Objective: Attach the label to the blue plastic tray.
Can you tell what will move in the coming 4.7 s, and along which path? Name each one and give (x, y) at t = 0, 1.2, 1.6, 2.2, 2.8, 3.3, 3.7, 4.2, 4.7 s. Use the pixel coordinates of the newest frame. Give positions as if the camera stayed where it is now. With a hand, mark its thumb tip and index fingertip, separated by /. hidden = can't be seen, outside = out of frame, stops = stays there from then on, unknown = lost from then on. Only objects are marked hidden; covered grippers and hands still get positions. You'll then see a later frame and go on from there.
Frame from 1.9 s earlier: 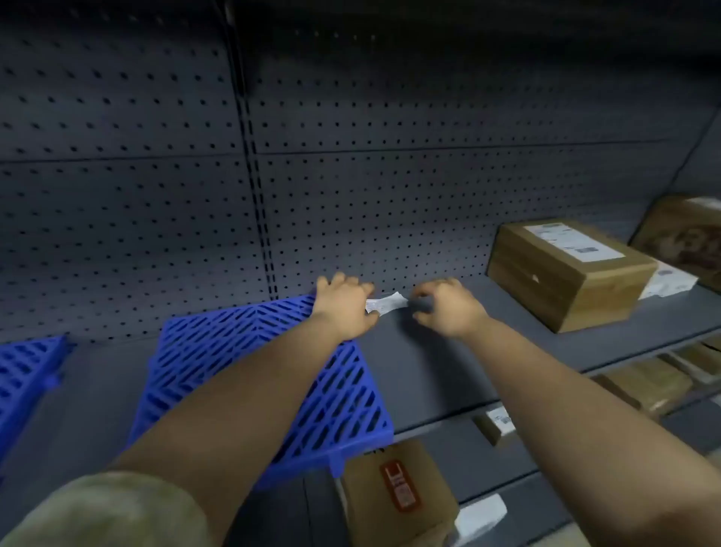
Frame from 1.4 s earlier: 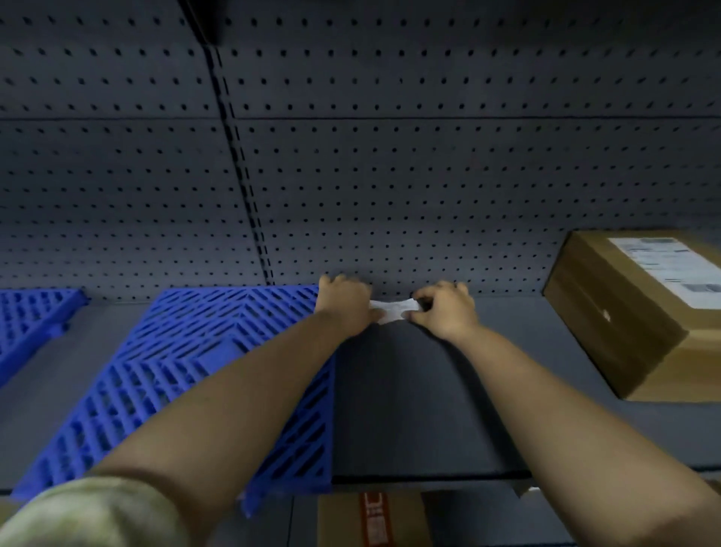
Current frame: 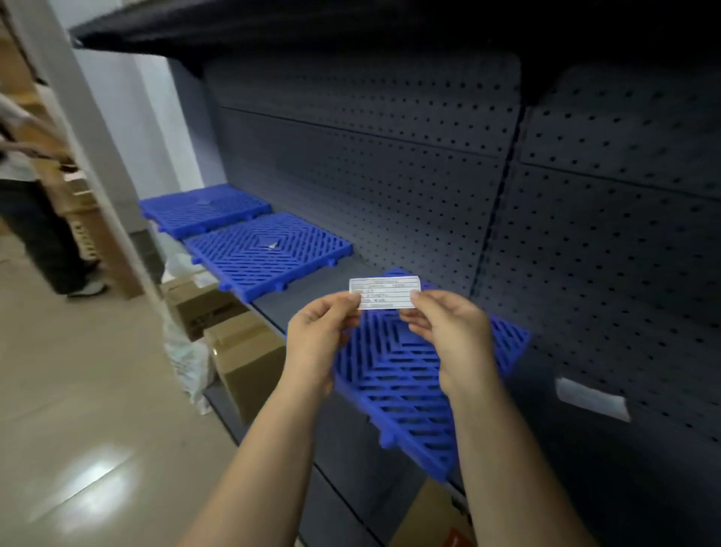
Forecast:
white paper label: (384, 292) (32, 200) (105, 163) (159, 203) (164, 210) stops
left hand: (357, 297)/(362, 300) (5, 202)/(8, 204) (87, 163)/(85, 165) (151, 199)/(152, 201) (141, 219)/(158, 211) (163, 203)/(181, 189) (184, 262)/(210, 238) (319, 348)/(358, 323) (535, 365)/(557, 340)
right hand: (411, 294)/(409, 296) (50, 198)/(48, 204) (119, 162)/(118, 166) (162, 202)/(159, 207) (157, 229)/(168, 214) (170, 220)/(185, 197) (176, 277)/(202, 244) (321, 382)/(361, 345) (569, 388)/(615, 365)

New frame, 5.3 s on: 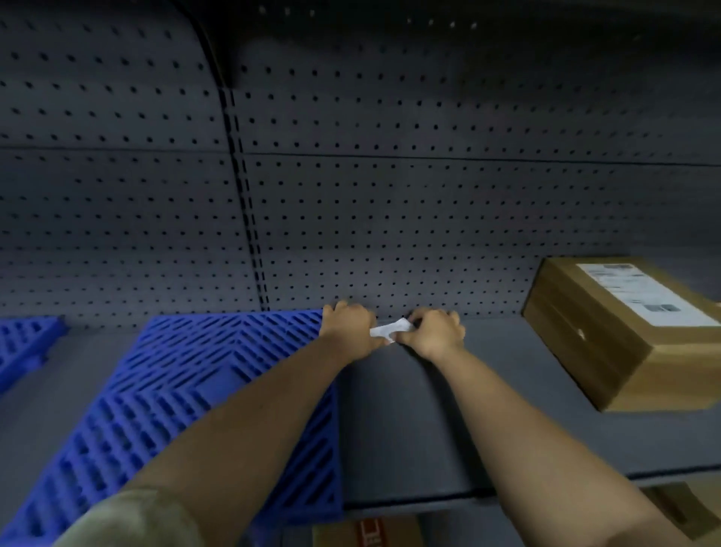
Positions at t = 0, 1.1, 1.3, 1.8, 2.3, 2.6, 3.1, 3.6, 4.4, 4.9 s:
white paper label: (391, 329) (372, 301) (298, 304) outside hidden hidden outside outside outside outside
left hand: (388, 338)/(372, 328) (354, 306)/(355, 311) (270, 312)/(270, 317) outside unknown
right hand: (391, 333)/(406, 325) (401, 296)/(398, 295) (330, 299)/(330, 300) outside unknown

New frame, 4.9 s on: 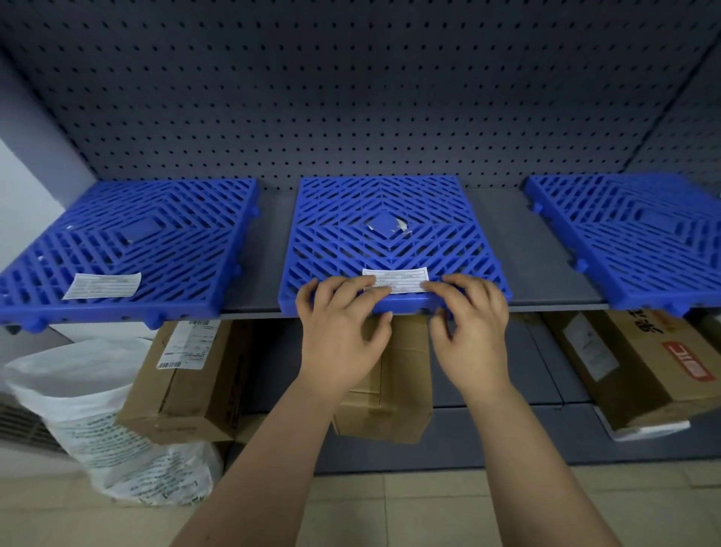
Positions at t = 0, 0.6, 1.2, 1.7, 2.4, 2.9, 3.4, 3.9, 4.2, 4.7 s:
left hand: (388, 312)/(384, 290) (603, 243)/(604, 201) outside outside outside outside outside (693, 271)/(708, 254) (694, 267)/(700, 251) (709, 313)/(697, 288)
right hand: (443, 308)/(431, 282) (637, 263)/(648, 221) outside outside outside outside outside outside outside outside

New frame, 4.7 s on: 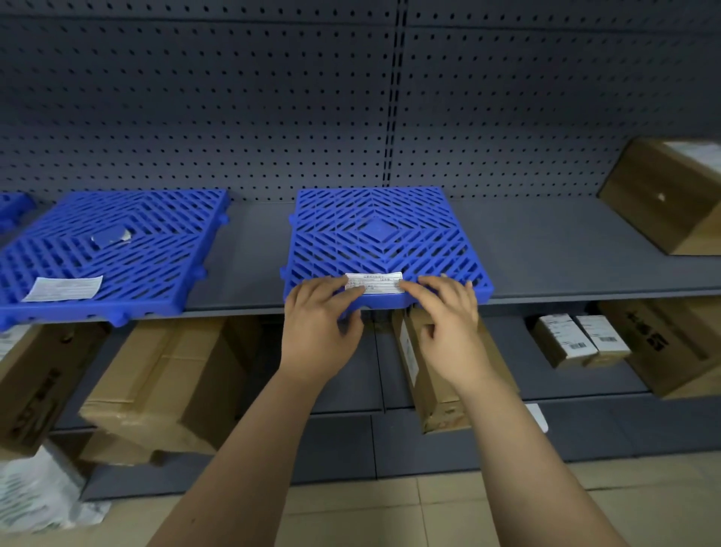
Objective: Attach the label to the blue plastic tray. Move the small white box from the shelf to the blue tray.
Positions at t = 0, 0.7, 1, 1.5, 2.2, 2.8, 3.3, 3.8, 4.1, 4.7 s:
left hand: (353, 313)/(354, 291) (354, 321)/(361, 287) (368, 295)/(375, 258) (529, 253)/(531, 208) outside outside outside outside outside outside
right hand: (434, 329)/(404, 284) (414, 321)/(406, 281) (426, 307)/(418, 267) (565, 274)/(572, 223) outside outside outside outside outside outside

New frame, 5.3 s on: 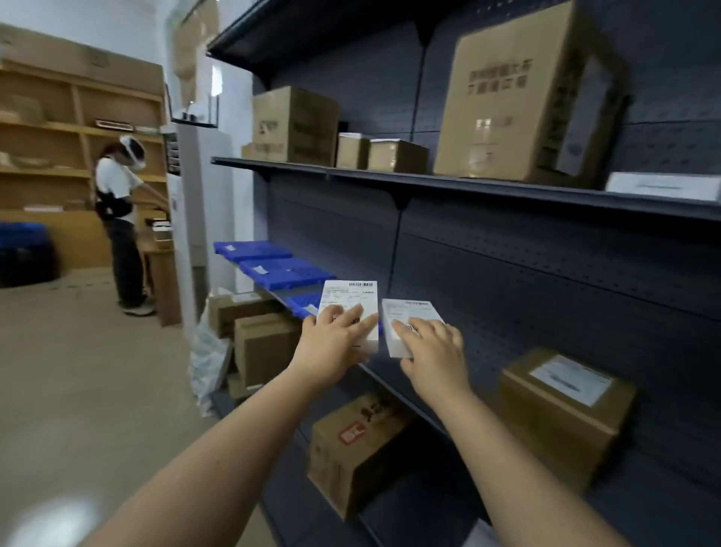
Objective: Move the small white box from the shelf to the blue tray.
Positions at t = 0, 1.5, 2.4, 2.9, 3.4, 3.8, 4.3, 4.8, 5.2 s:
small white box: (348, 311) (169, 238) (259, 244) stops
small white box: (411, 324) (203, 237) (274, 243) (266, 244) stops
left hand: (369, 352)/(376, 310) (178, 242)/(179, 227) (248, 241)/(255, 231) (243, 237)/(252, 232) (229, 228)/(243, 221) (199, 232)/(219, 222) (194, 275)/(222, 264) (377, 350)/(423, 335) outside
right hand: (405, 361)/(395, 323) (199, 239)/(195, 227) (258, 238)/(259, 229) (247, 237)/(254, 232) (226, 232)/(236, 223) (184, 243)/(198, 229) (162, 293)/(181, 275) (343, 390)/(385, 370) outside

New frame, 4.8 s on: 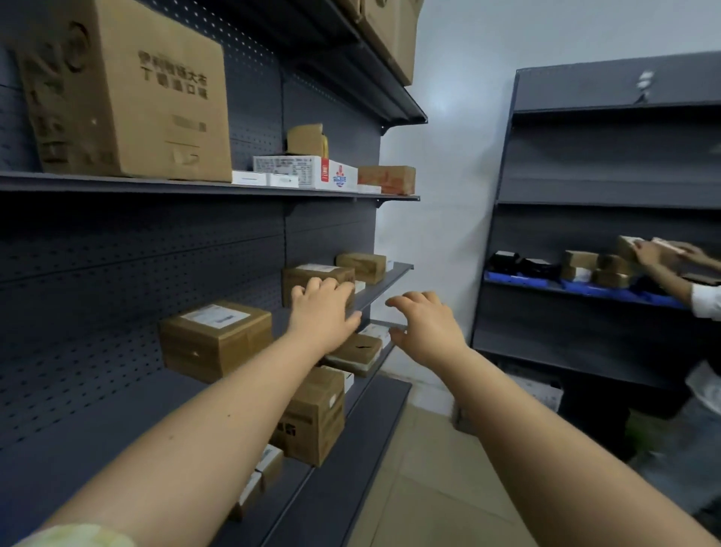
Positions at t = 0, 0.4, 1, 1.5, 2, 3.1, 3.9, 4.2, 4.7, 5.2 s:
small white box: hidden (352, 280) (352, 280) (352, 280) (352, 280) (377, 284) (346, 245) (323, 282) outside hidden
small white box: (359, 285) (359, 285) (359, 285) (359, 285) (359, 285) (379, 284) (355, 240) (334, 266) (295, 473) outside
left hand: (360, 309)/(352, 286) (381, 309)/(374, 295) (386, 287)/(380, 278) (378, 283)/(372, 277) (361, 291)/(350, 287) (381, 298)/(374, 291) (351, 260)/(346, 250) (332, 297)/(327, 281) outside outside
right hand: (390, 325)/(387, 297) (404, 309)/(399, 292) (399, 289)/(394, 277) (386, 283)/(381, 274) (361, 287)/(352, 280) (385, 300)/(375, 290) (356, 258)/(351, 245) (338, 288)/(332, 274) (310, 496)/(293, 492) outside

